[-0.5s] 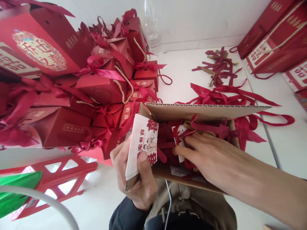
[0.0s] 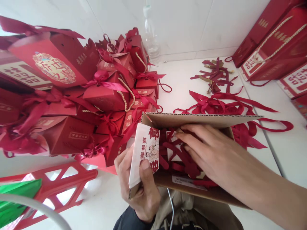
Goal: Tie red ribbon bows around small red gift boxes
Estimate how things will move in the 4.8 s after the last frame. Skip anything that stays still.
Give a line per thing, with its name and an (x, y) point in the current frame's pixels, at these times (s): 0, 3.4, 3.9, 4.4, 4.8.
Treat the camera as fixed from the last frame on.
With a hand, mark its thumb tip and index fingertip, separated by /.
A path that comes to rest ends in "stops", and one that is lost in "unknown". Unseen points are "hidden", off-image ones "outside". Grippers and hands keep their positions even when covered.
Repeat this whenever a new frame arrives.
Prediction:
open cardboard box: (192, 153) (185, 157) (192, 157) stops
single white printed wedding card: (172, 139) (177, 151) (176, 152) (175, 150) (175, 147)
left hand: (143, 160)/(138, 148) (143, 160)/(128, 158) (144, 159)/(136, 154) unknown
right hand: (194, 148)/(176, 139) (195, 152)/(183, 132) (190, 151)/(171, 147) (186, 154)/(170, 149) (183, 149)/(185, 157)

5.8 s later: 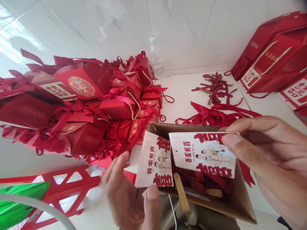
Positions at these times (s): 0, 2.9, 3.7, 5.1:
open cardboard box: (199, 172) (173, 157) (178, 159) (187, 160)
stack of white printed wedding cards: (155, 161) (136, 161) (139, 167) (151, 167)
gold leather strap: (182, 193) (182, 193) (204, 152) hidden
left hand: (148, 175)/(123, 156) (162, 159)/(146, 150) (160, 157)/(147, 153) (156, 159)/(145, 150)
right hand: (221, 141)/(226, 134) (200, 173)/(203, 183) (201, 158)/(193, 157) (209, 167)/(191, 160)

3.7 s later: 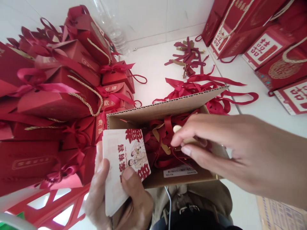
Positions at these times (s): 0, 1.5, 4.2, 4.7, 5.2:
open cardboard box: (163, 144) (170, 142) (139, 43) stops
stack of white printed wedding cards: (126, 163) (138, 159) (127, 7) stops
bunch of red and gold leather straps: (188, 56) (188, 56) (188, 56) (188, 56) (181, 58)
left hand: (131, 162)/(105, 169) (129, 164)/(104, 162) unknown
right hand: (181, 147)/(173, 148) (192, 151)/(173, 146) (172, 66)/(178, 56) (210, 95)/(206, 91) (184, 56)/(184, 47)

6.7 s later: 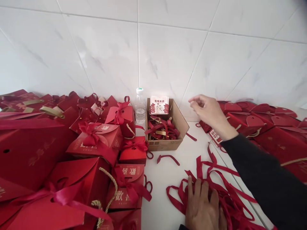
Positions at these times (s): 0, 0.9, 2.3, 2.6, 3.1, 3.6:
red leather strap: (191, 137) (192, 123) hidden hidden hidden hidden
red leather strap: (168, 157) (168, 157) (152, 131) hidden hidden hidden
red leather strap: hidden hidden hidden hidden (212, 146) (211, 100)
left hand: (220, 209)/(218, 190) (223, 211)/(217, 192) (222, 211)/(219, 187) (216, 204)/(220, 187) (214, 201)/(218, 191) (213, 202)/(220, 196)
right hand: (185, 107)/(183, 105) (190, 128)/(192, 128) (157, 132)/(156, 130) (173, 135)/(169, 132) (203, 136)/(204, 133) (221, 92)/(220, 86)

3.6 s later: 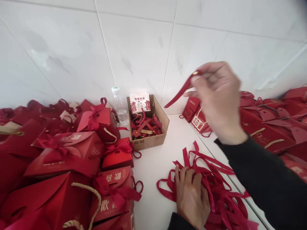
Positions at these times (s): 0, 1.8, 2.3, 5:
small red gift box: (295, 167) (295, 167) (284, 170) outside
left hand: (198, 183)/(203, 177) (203, 213)/(202, 191) (202, 189)/(203, 176) outside

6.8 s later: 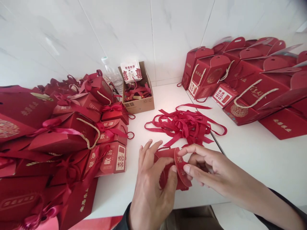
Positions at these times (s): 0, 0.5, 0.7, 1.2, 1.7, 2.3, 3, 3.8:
small red gift box: (173, 169) (170, 174) (169, 175) (169, 176) (170, 178) stops
red satin ribbon: (192, 157) (189, 166) (190, 168) hidden hidden hidden hidden hidden
left hand: (168, 166)/(176, 165) (164, 169)/(170, 171) (160, 176)/(153, 161) (155, 177)/(149, 164) (153, 174)/(149, 164) (155, 176)/(151, 164) (153, 179)/(150, 166) (150, 172)/(155, 171)
right hand: (182, 163)/(177, 157) (172, 165)/(169, 166) (169, 162)/(170, 170) (157, 165)/(158, 176) (167, 166)/(164, 160) (158, 167)/(158, 174) (154, 166)/(154, 174) (160, 166)/(161, 173)

